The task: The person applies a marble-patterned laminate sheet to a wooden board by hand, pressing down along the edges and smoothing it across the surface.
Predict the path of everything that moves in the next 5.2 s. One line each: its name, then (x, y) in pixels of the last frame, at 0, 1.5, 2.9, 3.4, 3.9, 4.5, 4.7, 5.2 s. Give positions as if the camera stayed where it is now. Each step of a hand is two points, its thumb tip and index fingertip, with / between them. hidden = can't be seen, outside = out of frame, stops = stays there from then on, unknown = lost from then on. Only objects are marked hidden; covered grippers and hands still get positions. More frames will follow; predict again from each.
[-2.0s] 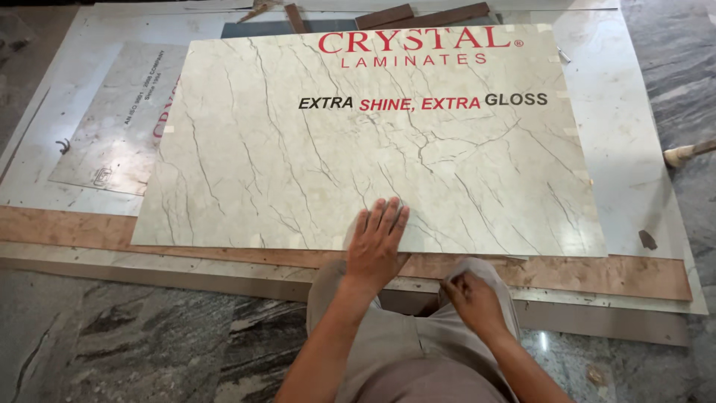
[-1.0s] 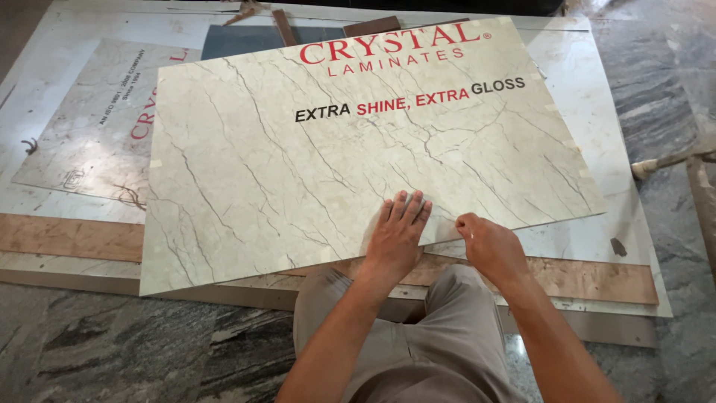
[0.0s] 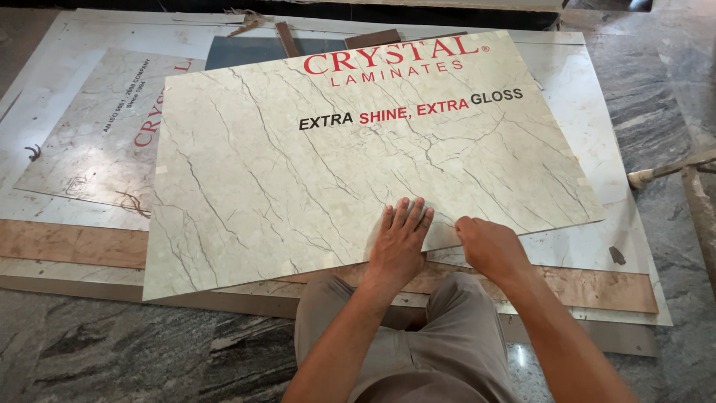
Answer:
crumpled wad of masking tape: hidden (432, 248) hidden hidden hidden (394, 269) (371, 248) (372, 253)
left hand: (416, 248)/(429, 209) (353, 250)/(354, 215) (353, 252)/(355, 217) (352, 247)/(355, 215) (355, 251)/(355, 215) (304, 257)/(283, 212) stops
right hand: (461, 232)/(464, 232) (420, 244)/(421, 238) (415, 241)/(418, 236) (418, 245)/(420, 239) (414, 270)/(413, 266) (381, 270)/(384, 255) (374, 248)/(356, 240) (377, 248)/(362, 248)

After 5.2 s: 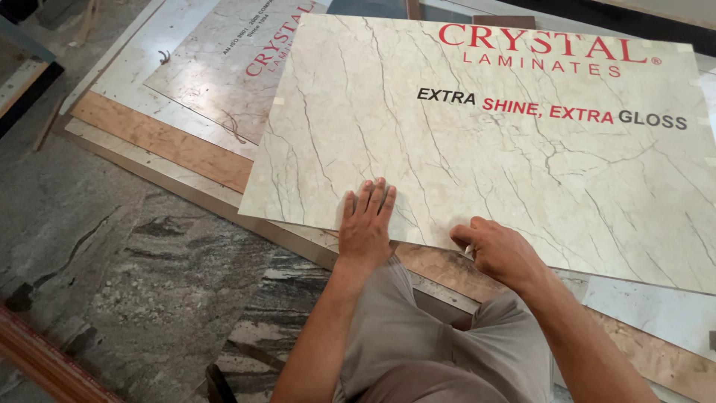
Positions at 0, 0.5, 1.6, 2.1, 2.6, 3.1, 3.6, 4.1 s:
crumpled wad of masking tape: (469, 251) (472, 249) hidden hidden hidden (455, 285) (469, 269) (481, 252)
left hand: (395, 238)/(390, 186) (395, 237)/(391, 186) (394, 235)/(392, 182) (394, 235)/(390, 183) (395, 234)/(391, 182) (317, 214)/(318, 172) (346, 248)/(350, 217) (356, 283)/(322, 221)
right hand: (476, 247)/(460, 243) (480, 250)/(460, 241) (464, 240)/(464, 237) (475, 249)/(464, 244) (467, 264)/(457, 259) (448, 279)/(459, 275) (469, 268)/(457, 246) (486, 254)/(474, 243)

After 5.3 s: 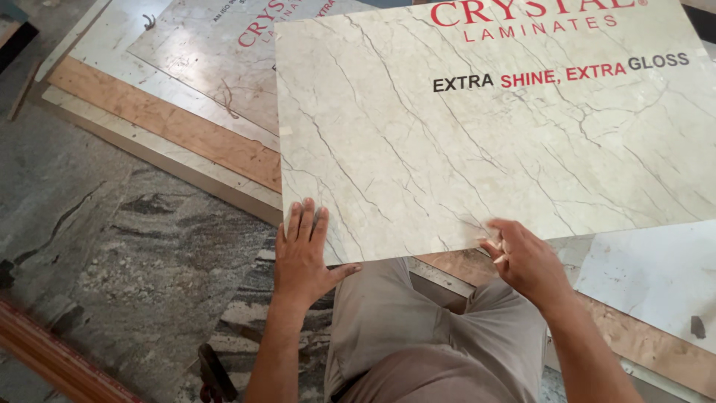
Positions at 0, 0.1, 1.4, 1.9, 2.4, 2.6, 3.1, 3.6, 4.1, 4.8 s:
marble-patterned laminated board: (506, 118) (504, 116) (505, 111) (504, 106) (502, 107) (504, 108) (501, 105) (498, 102) (498, 100) (488, 103)
crumpled wad of masking tape: (492, 243) (489, 252) (472, 246) (470, 251) (474, 251) (471, 253) (471, 257) (474, 256) (471, 248) hidden
left hand: (362, 270)/(321, 210) (360, 269)/(320, 209) (316, 248)/(303, 224) (314, 243)/(301, 219) (316, 243)/(300, 220) (315, 244)/(299, 219) (317, 247)/(302, 223) (315, 247)/(299, 222) (314, 250)/(299, 227) (305, 258)/(287, 238)
right hand: (494, 248)/(490, 227) (492, 247)/(482, 233) (465, 245)/(466, 237) (472, 251)/(464, 241) (472, 252)/(465, 233) (475, 255)/(462, 241) (478, 253)/(462, 244) (477, 255)/(462, 239) (472, 251)/(461, 239) (467, 252)/(460, 249)

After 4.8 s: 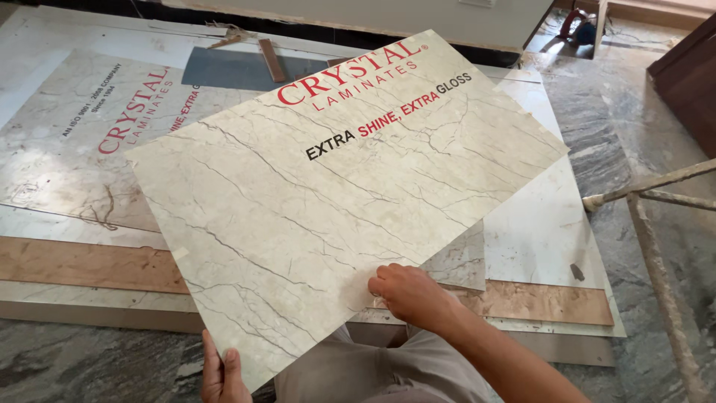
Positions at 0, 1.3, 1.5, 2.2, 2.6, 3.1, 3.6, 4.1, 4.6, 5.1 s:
marble-patterned laminated board: (367, 162) (377, 164) (376, 164) (376, 165) (376, 166) (381, 165) (365, 159) (365, 162) (432, 140) (414, 140)
crumpled wad of masking tape: hidden (396, 295) (402, 288) (403, 281) (391, 292) (406, 308) (401, 311) (446, 294) (493, 276) (545, 256)
left hand: (230, 351)/(206, 334) (241, 335)/(221, 314) (239, 336)/(218, 315) (237, 335)/(218, 314) (235, 332)/(216, 312) (237, 328)/(220, 308) (216, 285)/(208, 269) (287, 325)/(255, 316) (275, 217)/(220, 198) (293, 257)/(283, 267)
right hand: (385, 294)/(378, 293) (383, 292)/(387, 281) (388, 287)/(387, 278) (387, 298)/(391, 272) (377, 293)/(380, 288) (386, 305)/(387, 304) (384, 316)/(390, 319) (395, 306)/(391, 314) (482, 279)/(475, 279) (513, 256)/(538, 245)

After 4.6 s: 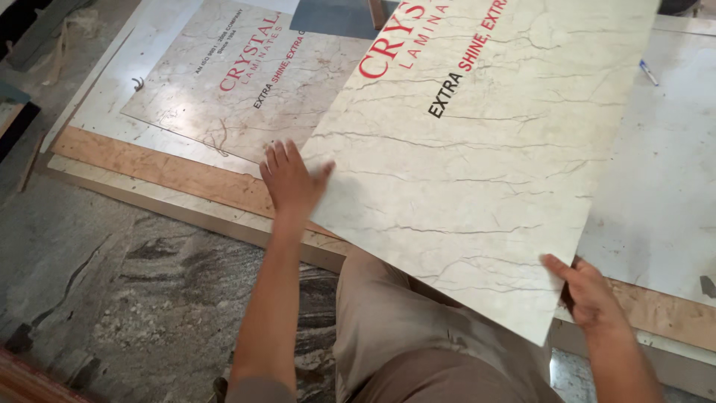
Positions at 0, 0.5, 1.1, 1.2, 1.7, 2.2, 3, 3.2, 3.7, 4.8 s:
marble-patterned laminated board: (503, 90) (483, 89) (462, 92) (461, 93) (452, 91) (453, 92) (460, 85) (484, 101) (478, 93) (496, 119)
crumpled wad of masking tape: (562, 253) (639, 240) (521, 286) (518, 284) hidden hidden hidden hidden (525, 337) hidden
left hand: (330, 164)/(285, 142) (343, 202)/(336, 211) (355, 231)/(355, 229) (356, 230)/(356, 230) (355, 232)/(356, 231) (356, 233)/(356, 235) (357, 224)/(359, 226) (368, 226)/(368, 221) (382, 238)/(389, 240) (360, 145)/(356, 146)
right hand: (546, 255)/(541, 255) (593, 234)/(634, 226) (504, 279)/(506, 277) (505, 281)/(507, 279) (505, 280)/(505, 276) (505, 276)/(511, 277) (510, 304)/(509, 300) (503, 289)/(506, 293) (507, 328)/(507, 321) (592, 312)/(598, 289)

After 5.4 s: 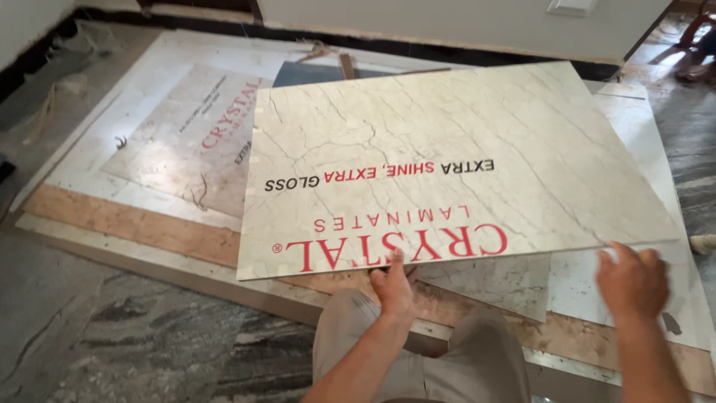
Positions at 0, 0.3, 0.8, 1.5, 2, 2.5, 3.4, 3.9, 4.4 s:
marble-patterned laminated board: (436, 151) (409, 154) (416, 159) (449, 135) (443, 143) stops
left hand: (398, 253)/(399, 254) (401, 259)/(400, 258) (354, 291)/(354, 292) (414, 303)/(403, 296) (442, 263)/(427, 215) stops
right hand: (601, 258)/(612, 250) (504, 264)/(513, 257) (696, 198)/(664, 210) (595, 235)/(595, 237) (476, 238)/(478, 235) (476, 242)/(477, 235) (479, 240)/(480, 232) (480, 241)/(482, 238) (477, 248)/(482, 236)

